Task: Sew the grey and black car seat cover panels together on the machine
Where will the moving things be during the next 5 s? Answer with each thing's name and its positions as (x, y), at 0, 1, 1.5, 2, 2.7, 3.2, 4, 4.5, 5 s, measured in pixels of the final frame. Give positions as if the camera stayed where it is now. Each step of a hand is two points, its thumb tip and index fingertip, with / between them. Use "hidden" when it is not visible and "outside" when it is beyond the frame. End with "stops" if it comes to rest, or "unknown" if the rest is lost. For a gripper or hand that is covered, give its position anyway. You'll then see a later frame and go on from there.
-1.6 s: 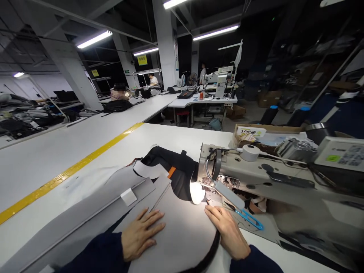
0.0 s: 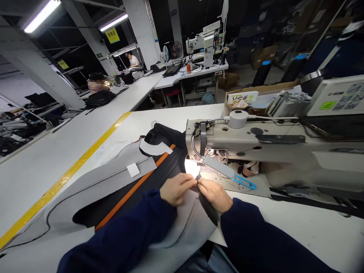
grey and black car seat cover with orange stripe: (131, 201) (137, 191) (134, 203) (134, 184) (139, 185) (138, 188) (131, 181) (130, 179) (134, 185)
left hand: (188, 190)/(198, 186) (192, 187)/(193, 177) (162, 217)/(157, 215) (156, 188)/(159, 181) (195, 190)/(189, 179) (197, 196)/(192, 187) (188, 194)/(185, 187) (189, 189)/(189, 188) (184, 176)/(186, 173)
right hand: (200, 187)/(196, 186) (207, 180)/(199, 179) (204, 180)/(200, 186) (200, 174)/(197, 177) (199, 177)/(196, 180) (195, 178)/(196, 182) (194, 177)/(195, 179) (193, 190)/(195, 189) (198, 193)/(193, 186)

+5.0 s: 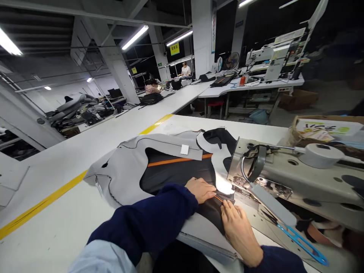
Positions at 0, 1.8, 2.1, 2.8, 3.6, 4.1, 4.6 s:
left hand: (215, 192)/(216, 190) (228, 198)/(233, 197) (231, 198)/(232, 201) (230, 199)/(228, 202) (231, 199)/(228, 200) (231, 201)/(226, 200) (229, 194)/(232, 198)

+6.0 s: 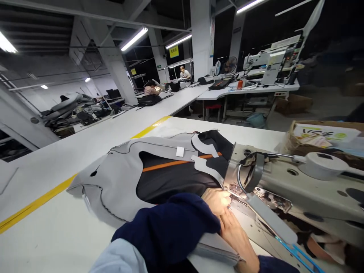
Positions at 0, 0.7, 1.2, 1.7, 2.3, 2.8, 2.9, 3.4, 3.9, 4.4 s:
grey and black car seat cover with orange stripe: (156, 184) (150, 185) (161, 183) (157, 177) (157, 178) (158, 178) (159, 177) stops
left hand: (231, 207)/(226, 205) (205, 173)/(206, 169) (161, 116)/(159, 114) (220, 206)/(228, 204) (223, 204)/(224, 205) (224, 207)/(227, 206) (224, 210)/(228, 206) (226, 210)/(230, 206) (216, 199)/(227, 195) (220, 185)/(222, 188)
right hand: (219, 219)/(214, 211) (221, 220)/(214, 210) (222, 222)/(213, 210) (218, 216)/(214, 206) (219, 218)/(214, 210) (230, 222)/(222, 216) (246, 221)/(239, 215) (260, 215)/(258, 213) (255, 216)/(256, 209) outside/(202, 250)

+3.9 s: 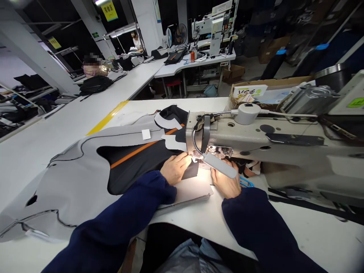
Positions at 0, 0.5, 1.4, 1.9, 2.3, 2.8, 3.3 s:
left hand: (185, 168)/(193, 161) (186, 155)/(189, 157) (192, 168)/(192, 169) (195, 170)/(193, 171) (196, 169)/(195, 170) (189, 172)/(193, 168) (190, 177)/(187, 179)
right hand: (214, 168)/(214, 163) (183, 247)/(181, 212) (172, 218)/(173, 209) (177, 207)/(174, 209) (182, 203)/(179, 207) (181, 206)/(176, 204) (182, 207)/(178, 206)

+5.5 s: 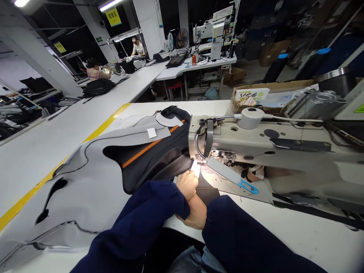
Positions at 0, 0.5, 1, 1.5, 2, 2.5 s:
grey and black car seat cover with orange stripe: (128, 170) (130, 166) (131, 165) (131, 164) stops

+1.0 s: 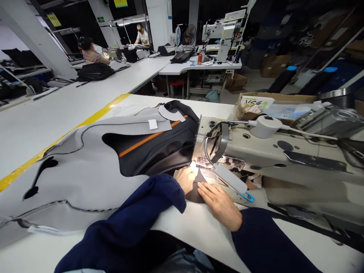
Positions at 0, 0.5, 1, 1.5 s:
right hand: (209, 197)/(198, 190) (190, 196)/(184, 188) (177, 206)/(179, 188) (183, 195)/(177, 182)

